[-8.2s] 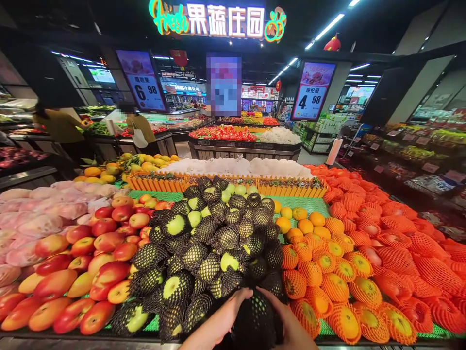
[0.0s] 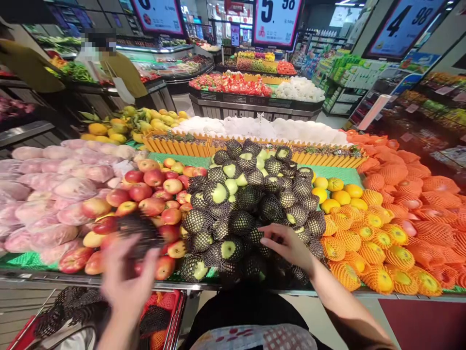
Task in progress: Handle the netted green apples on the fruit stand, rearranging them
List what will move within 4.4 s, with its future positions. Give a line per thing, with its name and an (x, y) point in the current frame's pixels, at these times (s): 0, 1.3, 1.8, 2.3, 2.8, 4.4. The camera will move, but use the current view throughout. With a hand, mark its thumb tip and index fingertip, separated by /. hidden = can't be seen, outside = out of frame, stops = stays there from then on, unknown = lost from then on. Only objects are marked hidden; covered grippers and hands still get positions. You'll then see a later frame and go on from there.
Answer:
black foam net sleeve: hidden (305, 254) (292, 236) (272, 247) (264, 261) (295, 262)
right hand: (261, 238)/(255, 233) (308, 247)/(301, 242) (307, 235)/(311, 234) (287, 246)/(293, 243) (288, 262)/(292, 261) (313, 253)/(315, 245)

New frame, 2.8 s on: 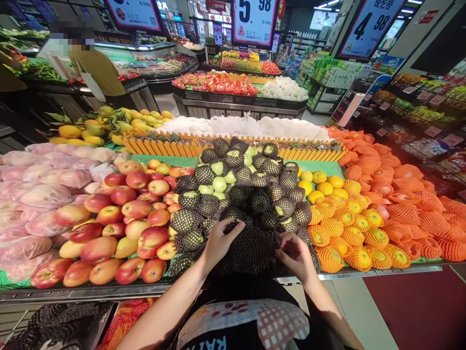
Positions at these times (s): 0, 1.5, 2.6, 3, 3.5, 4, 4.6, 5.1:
black foam net sleeve: (253, 250) (284, 249) (246, 252) (248, 256) (253, 259) (253, 265) (258, 259) (244, 243)
green apple: hidden (217, 181) (233, 196) (250, 224) (252, 236) (255, 248) (248, 249) (242, 249)
left hand: (245, 223)/(245, 226) (222, 187)/(224, 175) (222, 188)/(235, 194) (239, 220)/(252, 224) (244, 231)/(259, 239) (254, 240)/(265, 250) (258, 261)/(264, 252) unknown
right hand: (276, 248)/(280, 247) (300, 239)/(302, 233) (251, 267)/(248, 237) (244, 260)/(241, 256) (251, 248)/(257, 245) (255, 263)/(252, 262) (262, 247)/(268, 250) (264, 257)/(258, 251)

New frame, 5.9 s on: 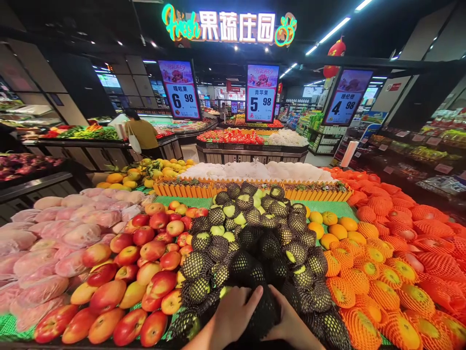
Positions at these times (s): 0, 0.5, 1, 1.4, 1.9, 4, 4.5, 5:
black foam net sleeve: (261, 311) (262, 304) (265, 315) (235, 270) (217, 201) (225, 197) stops
green apple: (262, 315) (268, 310) (268, 321) (237, 270) (217, 201) (225, 197) stops
left hand: (260, 285)/(254, 309) (242, 285)/(250, 283) outside/(271, 291) (236, 283)/(234, 246) (227, 202)/(211, 193) unknown
right hand: (262, 343)/(262, 287) (277, 311)/(269, 281) (276, 321)/(265, 287) (280, 298)/(258, 282) (282, 281)/(263, 271) (159, 345)/(152, 341) (160, 336)/(156, 331) (167, 331)/(162, 331)

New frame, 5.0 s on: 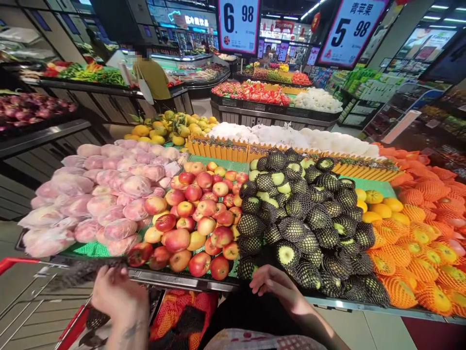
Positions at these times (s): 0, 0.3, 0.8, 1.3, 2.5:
black foam net sleeve: hidden (278, 243) (315, 279) (339, 270) (345, 261)
right hand: (266, 282)/(254, 279) (292, 266)/(273, 279) (336, 284)/(324, 279) (367, 274)/(360, 279) (364, 258)/(360, 260)

